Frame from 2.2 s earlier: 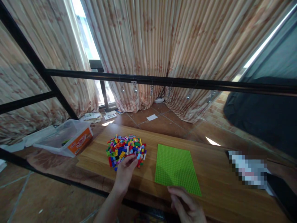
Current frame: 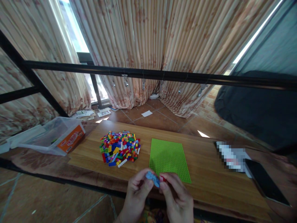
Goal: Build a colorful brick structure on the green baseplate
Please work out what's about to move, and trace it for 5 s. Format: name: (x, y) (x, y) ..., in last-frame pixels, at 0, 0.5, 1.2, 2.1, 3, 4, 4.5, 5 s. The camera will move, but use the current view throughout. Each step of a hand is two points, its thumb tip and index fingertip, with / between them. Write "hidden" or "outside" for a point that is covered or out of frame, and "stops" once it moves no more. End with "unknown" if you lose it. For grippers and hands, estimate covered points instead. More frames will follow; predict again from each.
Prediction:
long light blue brick: (153, 179) (142, 175) (131, 163) (131, 161) stops
small red brick: (162, 179) (154, 170) (139, 157) stops
yellow brick: hidden hidden hidden hidden (124, 159) (151, 175) (172, 157) (179, 163)
dark blue brick: hidden hidden hidden hidden hidden (107, 166) (123, 171) (162, 159)
left hand: (153, 182)/(153, 175) (140, 173)/(142, 170) (130, 168)/(126, 159) (116, 158)/(115, 154) (124, 159)/(125, 155) (108, 168)/(106, 162) (123, 169)/(124, 169) (160, 158)/(160, 157)
right hand: (163, 183)/(160, 176) (151, 169)/(148, 165) (142, 160)/(139, 156) (138, 170)/(133, 170) (137, 172)/(134, 167) (150, 178)/(151, 172) (171, 159)/(171, 156) (179, 163)/(179, 159)

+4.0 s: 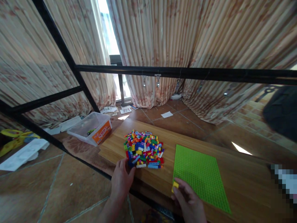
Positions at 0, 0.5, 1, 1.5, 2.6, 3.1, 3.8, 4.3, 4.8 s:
yellow brick: (175, 185) (203, 170) (213, 180) (209, 172) hidden hidden hidden hidden (208, 171)
dark blue brick: (130, 164) (147, 173) (190, 171) (192, 163) (192, 164) stops
left hand: (132, 166)/(129, 159) (147, 172)/(147, 171) (188, 169)/(188, 167) (191, 164)/(195, 165) (190, 167)/(194, 165) (187, 159)/(190, 161) (188, 161)/(192, 164) (187, 161)/(191, 165) (188, 163)/(192, 162)
right hand: (174, 189)/(174, 180) (202, 174)/(201, 169) (215, 182)/(212, 175) (213, 175)/(206, 168) (198, 167)/(193, 162) (198, 166)/(193, 164) (196, 167)/(192, 164) (195, 167)/(191, 165) (211, 169)/(208, 161)

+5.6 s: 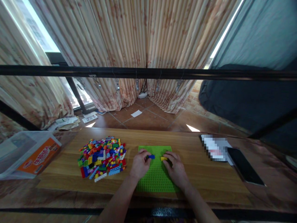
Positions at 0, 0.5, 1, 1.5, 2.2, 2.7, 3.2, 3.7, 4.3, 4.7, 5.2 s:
left hand: (149, 159)/(152, 158) (149, 160)/(153, 158) (143, 161)/(148, 154) (146, 153)/(145, 152) (148, 155)/(146, 153) (145, 152)/(147, 152) (150, 159)/(152, 158) (150, 158)/(153, 159) (150, 159)/(153, 159) (145, 154)/(147, 154) (147, 155)/(148, 156)
right hand: (165, 160)/(163, 156) (154, 157)/(152, 157) (154, 158)/(152, 156) (153, 158)/(150, 157) (153, 158)/(151, 157) (156, 154)/(154, 149) (162, 160)/(159, 156) (161, 160)/(159, 156) (152, 155)/(150, 156) stops

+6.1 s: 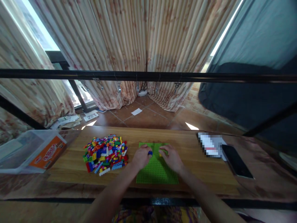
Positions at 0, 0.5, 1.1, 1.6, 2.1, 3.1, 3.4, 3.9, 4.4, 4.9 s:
yellow brick: (161, 155) (161, 155) (159, 158) (143, 167) (145, 168) stops
small orange brick: hidden hidden hidden hidden hidden hidden hidden hidden (138, 158) (158, 159)
left hand: (150, 156)/(152, 154) (150, 154)/(152, 155) (132, 172)/(135, 163) (101, 173)/(103, 166) (108, 152)/(111, 147) (105, 147)/(106, 145) (103, 147)/(106, 144) (107, 143)/(109, 143) (138, 156)/(139, 156) (150, 159)/(149, 158)
right hand: (159, 151)/(158, 150) (161, 155)/(159, 154) (156, 161)/(156, 157) (141, 170)/(141, 166) (145, 172)/(144, 167) (144, 171)/(144, 167) (144, 171)/(144, 167) (144, 170)/(143, 167) (148, 166)/(148, 160) (157, 160)/(156, 156)

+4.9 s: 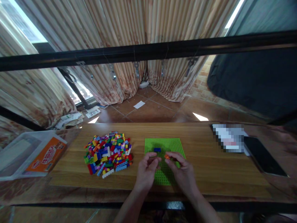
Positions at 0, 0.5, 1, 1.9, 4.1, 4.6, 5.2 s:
small orange brick: (167, 157) (162, 149) stops
left hand: (159, 159)/(157, 156) (154, 153)/(156, 147) (158, 157)/(159, 148) (158, 159)/(162, 151) (149, 150)/(152, 146) stops
right hand: (166, 159)/(165, 154) (164, 151)/(160, 144) (164, 150)/(161, 148) (163, 149)/(160, 150) unknown

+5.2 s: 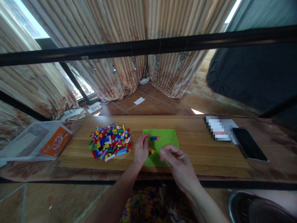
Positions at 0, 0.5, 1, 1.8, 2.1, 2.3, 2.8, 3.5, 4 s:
yellow brick: (152, 151) (155, 148) (162, 138) (163, 138) (163, 138) (163, 139) (162, 139) hidden hidden
left hand: (146, 139)/(149, 135) (146, 139)/(149, 135) (151, 143)/(153, 135) (158, 147)/(161, 139) (158, 146)/(161, 139) (157, 146)/(161, 139) (155, 145)/(158, 135) (147, 143)/(148, 133) (149, 146)/(150, 135)
right hand: (163, 152)/(164, 160) (156, 150)/(154, 149) (163, 140)/(160, 138) (163, 139)/(160, 140) (163, 140)/(160, 140) (162, 140)/(160, 139) (168, 130)/(164, 132) (150, 125)/(149, 123) (153, 124)/(152, 123)

